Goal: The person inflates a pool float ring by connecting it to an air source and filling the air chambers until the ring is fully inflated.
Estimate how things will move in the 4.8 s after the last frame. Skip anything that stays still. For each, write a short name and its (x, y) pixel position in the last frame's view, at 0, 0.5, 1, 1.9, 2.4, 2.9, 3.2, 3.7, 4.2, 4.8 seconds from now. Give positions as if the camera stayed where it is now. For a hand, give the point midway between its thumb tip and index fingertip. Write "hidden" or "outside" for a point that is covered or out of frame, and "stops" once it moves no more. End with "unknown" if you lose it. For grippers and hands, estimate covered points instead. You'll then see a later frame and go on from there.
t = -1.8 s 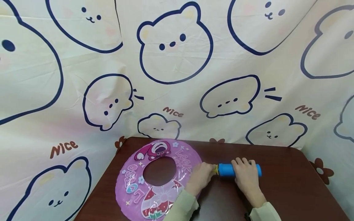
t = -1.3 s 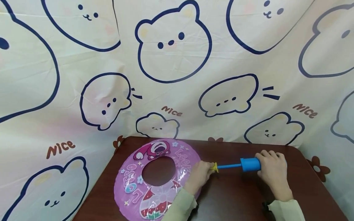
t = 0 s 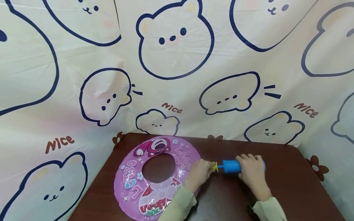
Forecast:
blue hand air pump: (238, 166) (256, 163) (241, 165) (250, 163) (241, 166) (240, 167) (251, 165) (239, 167) (239, 168) (244, 166)
right hand: (236, 165) (261, 162) (239, 163) (254, 163) (238, 165) (238, 165) (254, 164) (237, 165) (237, 166) (245, 164)

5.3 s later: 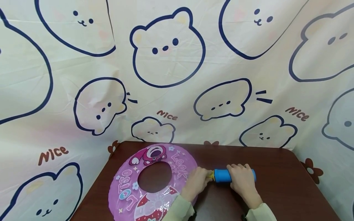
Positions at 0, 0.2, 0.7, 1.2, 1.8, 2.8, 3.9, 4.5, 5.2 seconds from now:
blue hand air pump: (232, 176) (234, 174) (242, 170) (232, 174) (241, 171) (232, 174) (232, 173) (241, 170) (234, 172)
right hand: (227, 175) (232, 172) (244, 169) (228, 172) (244, 170) (230, 172) (230, 171) (245, 168) (233, 170)

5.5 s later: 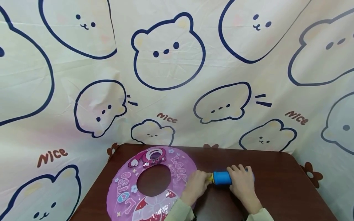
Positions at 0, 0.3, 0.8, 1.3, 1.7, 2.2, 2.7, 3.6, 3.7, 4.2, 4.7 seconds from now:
blue hand air pump: (230, 177) (237, 175) (240, 173) (231, 176) (242, 173) (239, 175) (231, 178) (238, 176) (235, 176) (236, 173) (248, 171)
right hand: (227, 176) (238, 173) (242, 171) (226, 174) (245, 173) (237, 173) (226, 177) (238, 174) (233, 174) (236, 171) (252, 169)

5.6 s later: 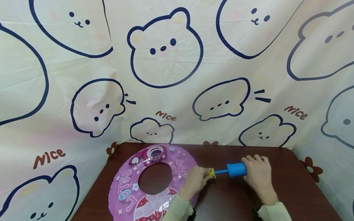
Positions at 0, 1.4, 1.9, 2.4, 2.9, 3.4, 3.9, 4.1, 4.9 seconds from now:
blue hand air pump: (239, 169) (233, 172) (247, 168) (236, 170) (238, 171) (244, 168) (232, 173) (233, 174) (239, 170)
right hand: (241, 167) (232, 170) (252, 165) (232, 168) (237, 168) (246, 166) (227, 171) (231, 171) (239, 169)

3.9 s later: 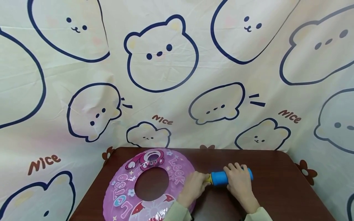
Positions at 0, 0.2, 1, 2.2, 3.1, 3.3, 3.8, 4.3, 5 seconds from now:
blue hand air pump: (228, 177) (229, 177) (235, 174) (242, 172) (229, 178) (236, 174) (240, 173) (228, 180) (243, 173)
right hand: (223, 174) (227, 174) (235, 172) (247, 170) (226, 177) (238, 174) (244, 172) (224, 179) (247, 171)

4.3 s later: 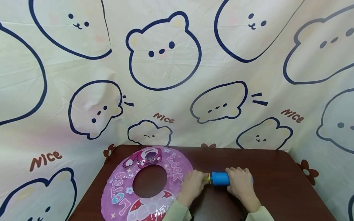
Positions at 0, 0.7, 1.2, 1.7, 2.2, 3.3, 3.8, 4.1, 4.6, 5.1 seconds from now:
blue hand air pump: (228, 179) (244, 172) (233, 174) (233, 175) (241, 172) (247, 172) (235, 175) (229, 177) (241, 173) (236, 174)
right hand: (225, 178) (248, 170) (231, 172) (231, 174) (244, 170) (252, 170) (233, 172) (225, 176) (245, 171) (235, 171)

